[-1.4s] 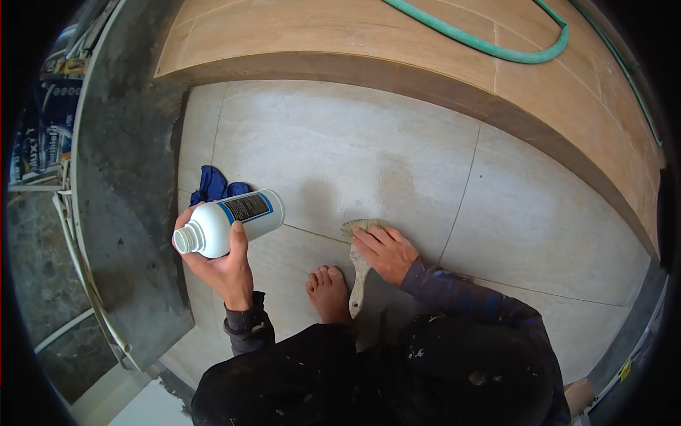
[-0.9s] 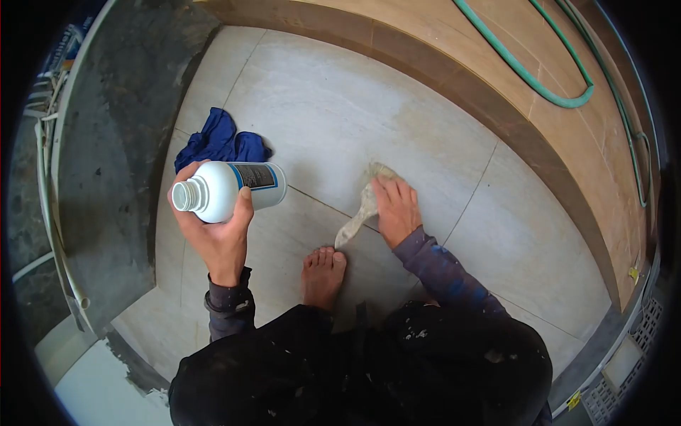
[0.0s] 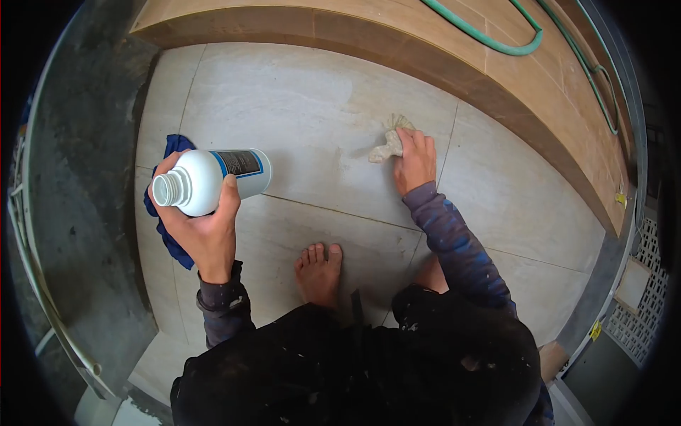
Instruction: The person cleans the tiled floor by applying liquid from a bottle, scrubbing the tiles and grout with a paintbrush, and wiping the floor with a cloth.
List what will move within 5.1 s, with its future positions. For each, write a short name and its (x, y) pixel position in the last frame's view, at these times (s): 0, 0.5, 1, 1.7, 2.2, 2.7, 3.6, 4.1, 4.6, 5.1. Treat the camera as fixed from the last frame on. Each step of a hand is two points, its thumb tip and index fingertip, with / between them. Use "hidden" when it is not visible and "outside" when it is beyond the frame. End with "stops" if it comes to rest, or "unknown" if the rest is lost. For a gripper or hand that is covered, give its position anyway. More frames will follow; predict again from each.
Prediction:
white plastic bottle with blue and black label: (213, 179) (225, 182) (223, 181) (221, 180) (218, 180) (221, 177) (332, 183) (354, 216) (382, 259) (411, 274)
worn paintbrush with pale handle: (389, 144) (329, 274) (327, 238) (336, 238) (320, 203) (333, 238) (398, 278) (331, 321) (362, 339) (374, 313)
left hand: (232, 179)/(179, 159) (238, 177)/(181, 141) (232, 176)/(176, 149) (234, 180)/(179, 153) (234, 178)/(179, 149) (236, 177)/(181, 146) (344, 182)/(309, 121) (365, 218)/(341, 160) (397, 262)/(393, 220) (421, 282)/(424, 243)
right hand: (389, 180)/(378, 154) (355, 255)/(346, 241) (343, 227)/(335, 207) (352, 225)/(344, 207) (347, 203)/(336, 182) (342, 229)/(334, 212) (408, 281)/(416, 263) (336, 319)/(335, 307) (395, 322)/(404, 312) (396, 300)/(406, 286)

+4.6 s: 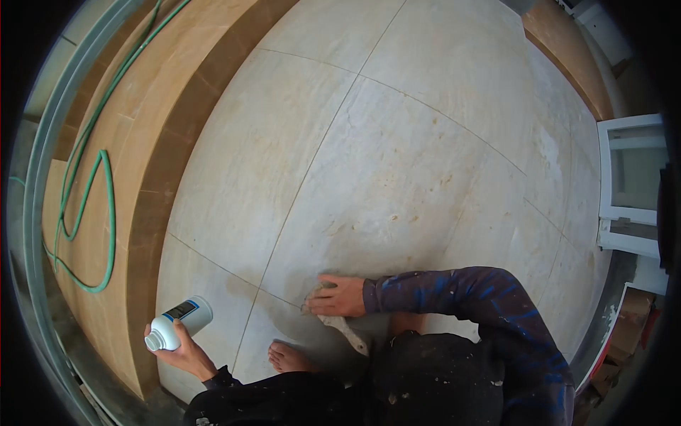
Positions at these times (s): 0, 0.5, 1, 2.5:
worn paintbrush with pale handle: (335, 321) (300, 308) (240, 228) (314, 67)
right hand: (331, 282)/(309, 277) (297, 283)/(280, 275) (243, 221)/(230, 208) (322, 72)/(315, 56)

